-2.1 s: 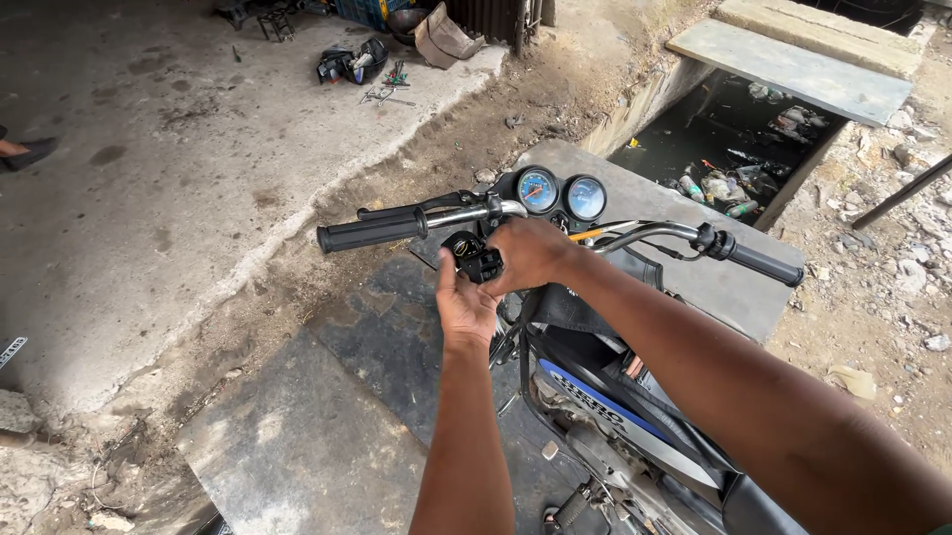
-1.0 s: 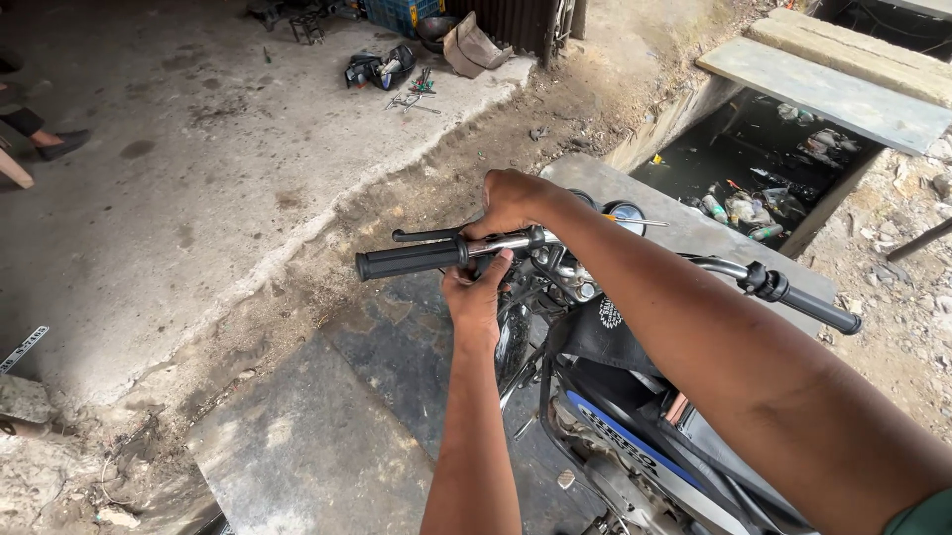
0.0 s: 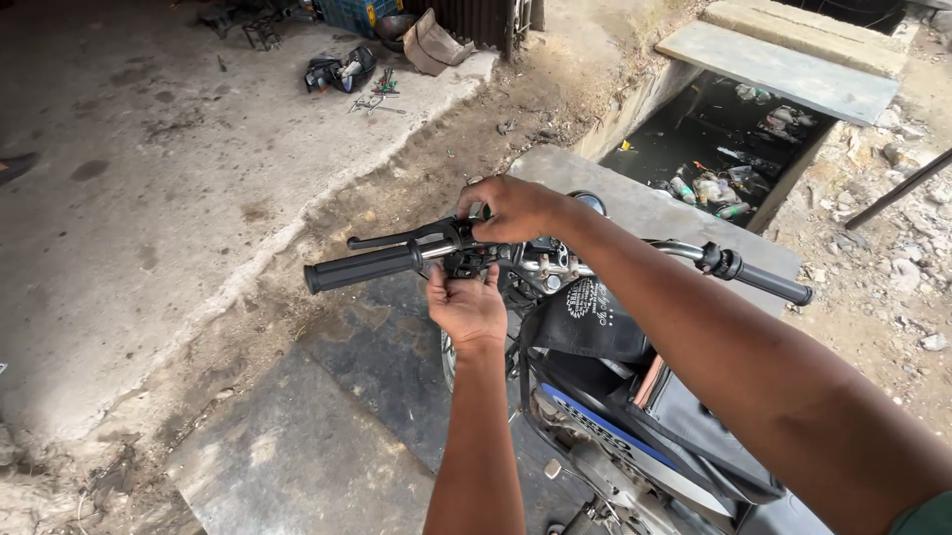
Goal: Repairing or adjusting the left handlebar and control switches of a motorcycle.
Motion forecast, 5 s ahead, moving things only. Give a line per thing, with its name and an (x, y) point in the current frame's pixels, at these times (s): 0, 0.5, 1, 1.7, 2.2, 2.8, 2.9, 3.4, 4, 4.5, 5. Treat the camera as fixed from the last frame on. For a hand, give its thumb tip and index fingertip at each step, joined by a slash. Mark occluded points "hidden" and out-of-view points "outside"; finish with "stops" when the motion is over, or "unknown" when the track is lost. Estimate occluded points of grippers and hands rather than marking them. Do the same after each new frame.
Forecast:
left hand: (433, 269)/(451, 249) (437, 253)/(449, 245) (439, 262)/(453, 249) (464, 219)/(455, 228) (462, 216)/(448, 235) (461, 214)/(449, 235) (461, 215)/(451, 236) (462, 213)/(447, 234) (462, 214)/(445, 232) (462, 213)/(438, 236) (464, 213)/(449, 233)
right hand: (477, 235)/(464, 220) (479, 239)/(454, 218) (479, 245)/(451, 211) (478, 249)/(457, 223) (489, 258)/(458, 222) stops

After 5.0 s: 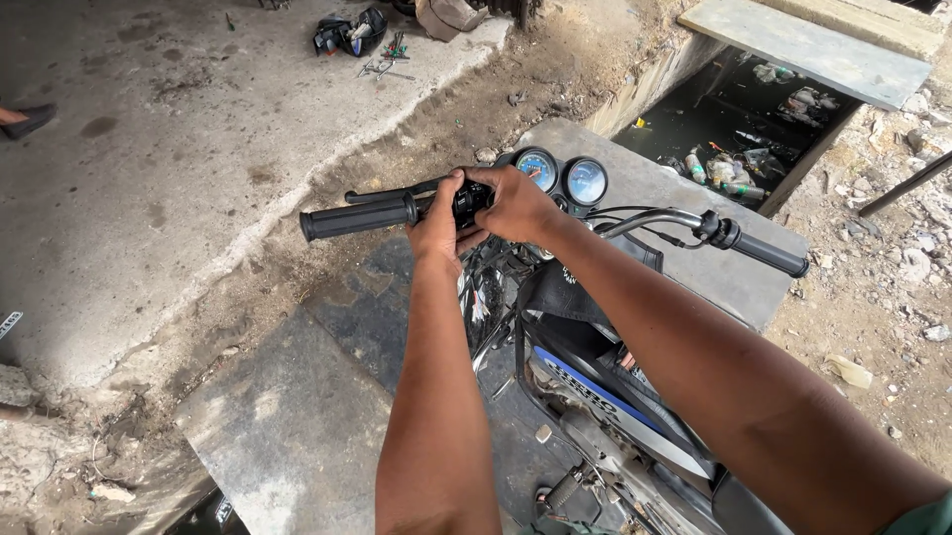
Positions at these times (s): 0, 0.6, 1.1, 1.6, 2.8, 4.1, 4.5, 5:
black handlebar switch housing: (470, 202) (476, 199) (486, 197) (469, 188) (449, 202) (465, 186) (455, 197) (456, 198)
orange and green screwdriver: hidden hidden (601, 215) (594, 209) (567, 226) (624, 175) hidden hidden
left hand: (458, 173)/(443, 195) (466, 170)/(456, 190) (476, 169)/(471, 193) (450, 176)/(460, 188) (442, 213)/(447, 202) (443, 153)/(447, 177) (437, 165)/(440, 194) (437, 164)/(434, 196)
right hand: (483, 217)/(451, 181) (494, 213)/(462, 171) (483, 232)/(477, 162) (466, 234)/(480, 149) (432, 242)/(446, 165) (486, 209)/(449, 150) (488, 211)/(443, 168) (488, 210)/(445, 165)

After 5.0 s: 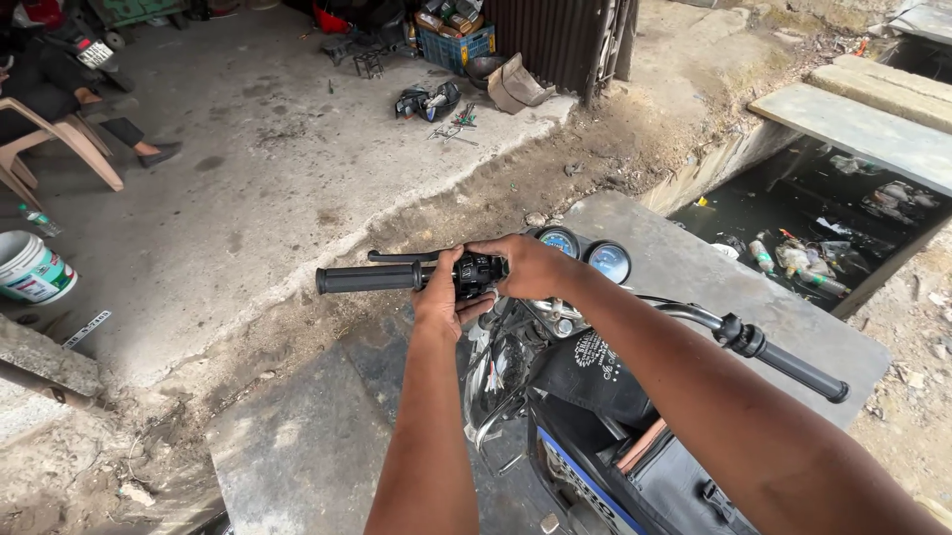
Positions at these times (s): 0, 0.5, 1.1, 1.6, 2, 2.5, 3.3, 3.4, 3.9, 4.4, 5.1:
orange and green screwdriver: hidden hidden hidden hidden hidden hidden (525, 395) (510, 394) (497, 383) (481, 377) (479, 377)
left hand: (460, 243)/(459, 268) (458, 242)/(464, 267) (457, 241)/(461, 267) (458, 240)/(466, 265) (456, 240)/(462, 262) (453, 240)/(463, 265) (440, 230)/(434, 255) (441, 230)/(434, 257) (446, 235)/(441, 254) stops
right hand: (503, 287)/(469, 243) (500, 287)/(468, 243) (502, 288)/(470, 246) (500, 284)/(466, 240) (497, 283)/(464, 240) (497, 286)/(466, 242) (501, 320)/(497, 316) (492, 316)/(490, 311) (483, 297)/(482, 297) (476, 291)/(474, 290) (474, 296)/(476, 294)

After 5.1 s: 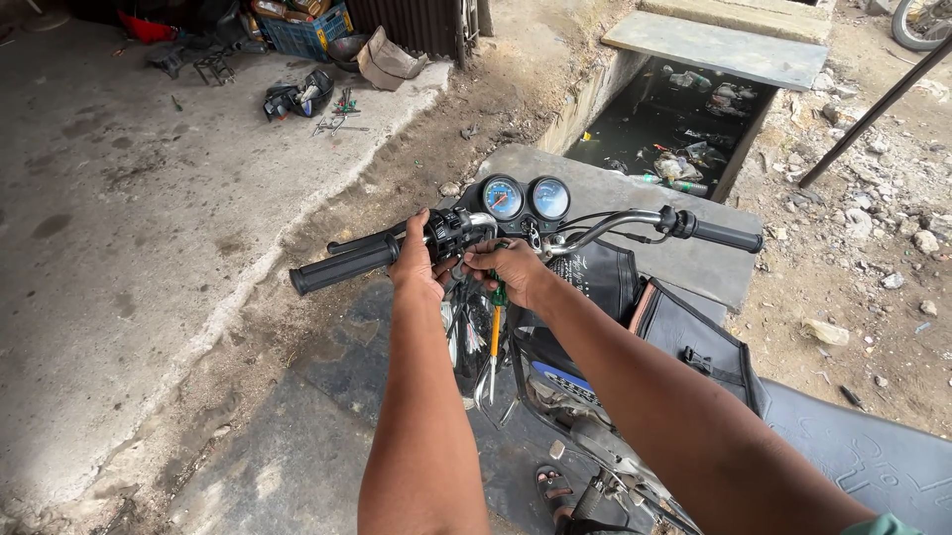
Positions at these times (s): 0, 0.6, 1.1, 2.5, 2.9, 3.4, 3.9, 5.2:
orange and green screwdriver: (495, 331) (502, 329) (499, 326) (533, 274) hidden hidden hidden hidden
left hand: (424, 209)/(421, 235) (425, 207)/(418, 236) (428, 207)/(423, 234) (428, 206)/(419, 240) (428, 205)/(423, 238) (425, 227)/(430, 238) (450, 258)/(432, 245) (426, 210)/(419, 232)
right hand: (467, 259)/(468, 257) (464, 258)/(464, 257) (465, 254)/(466, 251) (465, 195)/(467, 197) (432, 215)/(431, 205) (431, 226)/(431, 207) (435, 219)/(437, 206) (445, 223)/(437, 205)

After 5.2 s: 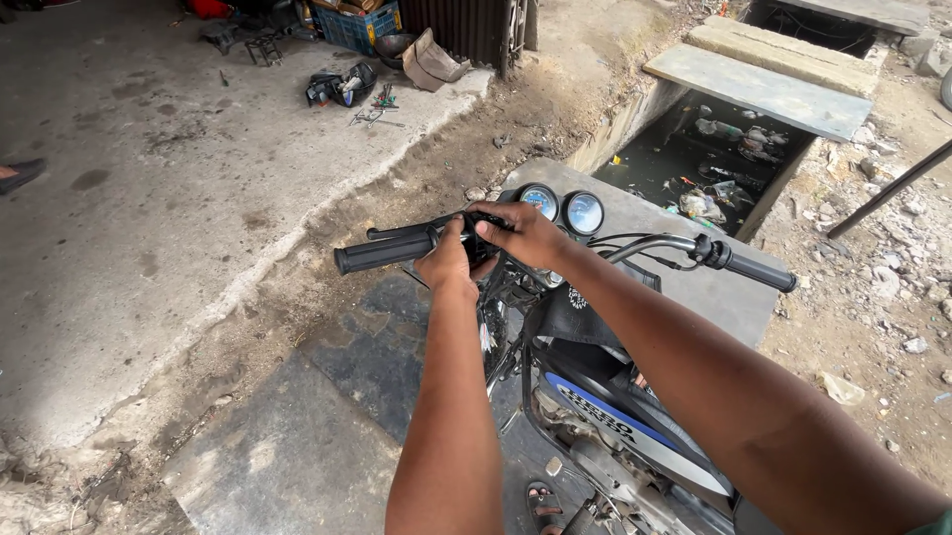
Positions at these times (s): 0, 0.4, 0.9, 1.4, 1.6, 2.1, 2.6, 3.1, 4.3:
orange and green screwdriver: hidden hidden (573, 189) (605, 202) (605, 199) (610, 211) (609, 211) (607, 211) (606, 218)
left hand: (458, 214)/(447, 235) (459, 220)/(452, 240) (477, 252)/(462, 243) (507, 259)/(473, 232) (512, 261)/(479, 231) (491, 272)/(462, 239) (493, 276)/(451, 246) (504, 271)/(466, 237) (482, 268)/(451, 242)
right hand: (477, 229)/(470, 210) (482, 246)/(471, 201) (458, 225)/(477, 204) (452, 218)/(485, 198) (457, 221)/(486, 213) (458, 221)/(489, 200) stops

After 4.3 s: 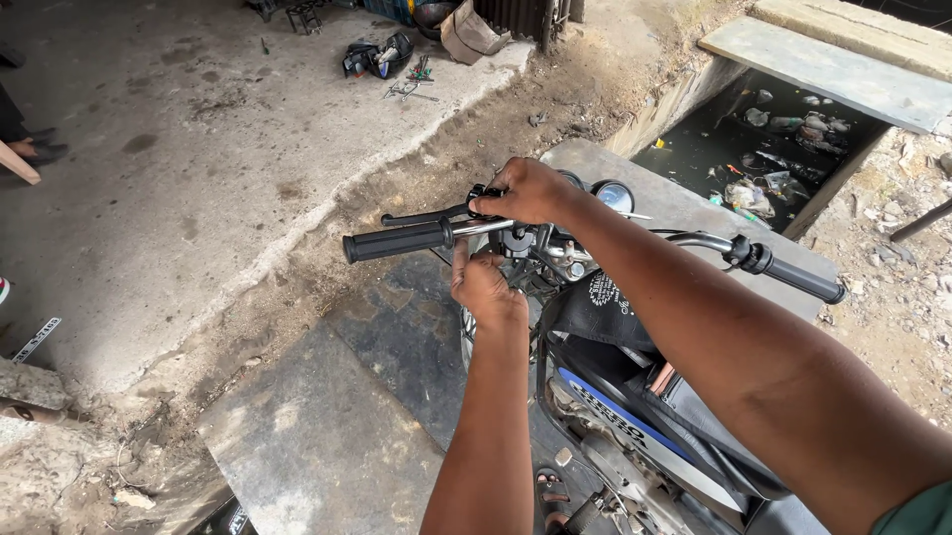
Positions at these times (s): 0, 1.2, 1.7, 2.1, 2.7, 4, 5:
left hand: (497, 260)/(467, 231) (493, 233)/(473, 220) (486, 194)/(485, 209) (480, 202)/(484, 218) (509, 242)/(493, 228) (505, 247)/(481, 218) (502, 250)/(480, 223)
right hand: (469, 211)/(506, 188) (476, 219)/(490, 206) (501, 233)/(490, 194) (500, 230)/(488, 193) (499, 225)/(482, 195) (505, 221)/(492, 190) (515, 234)/(512, 200)

